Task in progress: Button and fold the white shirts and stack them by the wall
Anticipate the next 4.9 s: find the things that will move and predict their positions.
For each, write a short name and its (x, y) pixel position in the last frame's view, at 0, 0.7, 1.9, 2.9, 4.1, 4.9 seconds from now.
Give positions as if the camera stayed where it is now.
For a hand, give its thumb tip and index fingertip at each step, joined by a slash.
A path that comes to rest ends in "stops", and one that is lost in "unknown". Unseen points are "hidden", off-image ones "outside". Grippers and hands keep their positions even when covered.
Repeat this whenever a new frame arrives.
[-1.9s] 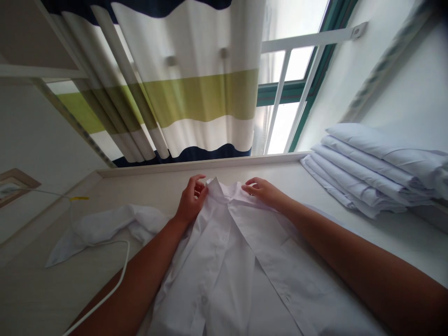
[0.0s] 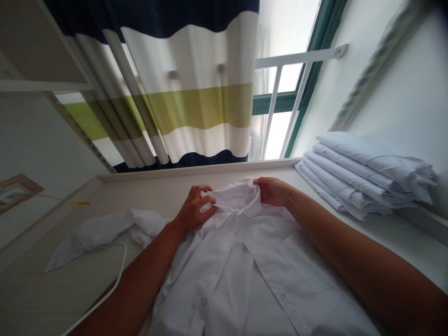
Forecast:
white button-up shirt: (242, 261) (240, 259) (227, 254) (232, 256) (230, 259) (230, 259)
left hand: (215, 206)/(214, 206) (211, 201)/(212, 198) (198, 186)/(199, 179) (212, 204)/(210, 204) (221, 210)/(218, 208) (223, 212)/(220, 211)
right hand: (252, 182)/(251, 184) (246, 194)/(234, 188) (227, 186)/(229, 181) (229, 208)/(229, 212) (224, 206)/(223, 211) (223, 208)/(223, 212)

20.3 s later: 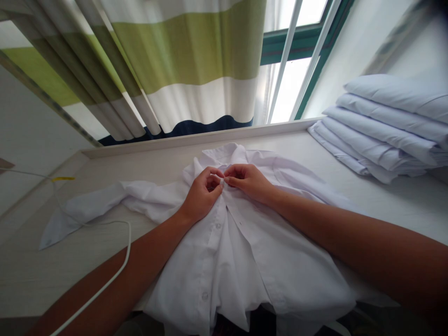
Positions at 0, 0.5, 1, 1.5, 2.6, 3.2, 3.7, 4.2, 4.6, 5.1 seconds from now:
left hand: (226, 184)/(223, 179) (227, 185)/(222, 181) (225, 182)/(220, 176) (224, 180)/(219, 174) (221, 183)/(216, 183) (227, 217)/(211, 219) (222, 180)/(219, 188) (221, 188)/(218, 197) (208, 178)/(206, 187) (207, 178)/(206, 189)
right hand: (224, 180)/(224, 180) (226, 181)/(224, 180) (226, 178)/(229, 177) (225, 181)/(227, 182) (226, 179)/(229, 180) (229, 175)/(230, 176) (229, 172)/(230, 174) (236, 210)/(236, 210) (243, 221)/(235, 222) (240, 226)/(230, 223)

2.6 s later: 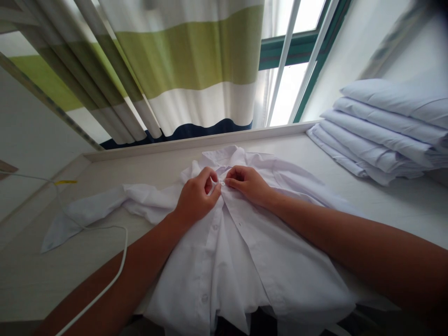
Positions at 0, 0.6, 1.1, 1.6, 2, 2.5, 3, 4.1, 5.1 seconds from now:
left hand: (221, 186)/(216, 186) (227, 219)/(211, 222) (222, 183)/(219, 191) (220, 190)/(218, 200) (208, 181)/(206, 190) (207, 181)/(206, 192) (217, 180)/(221, 185) (220, 179)/(224, 185) (221, 183)/(227, 186)
right hand: (226, 181)/(229, 183) (228, 178)/(229, 179) (229, 175)/(230, 177) (235, 213)/(235, 212) (243, 223)/(234, 224) (239, 228)/(229, 225) (224, 173)/(221, 175) (221, 188)/(223, 183) (219, 192)/(223, 188)

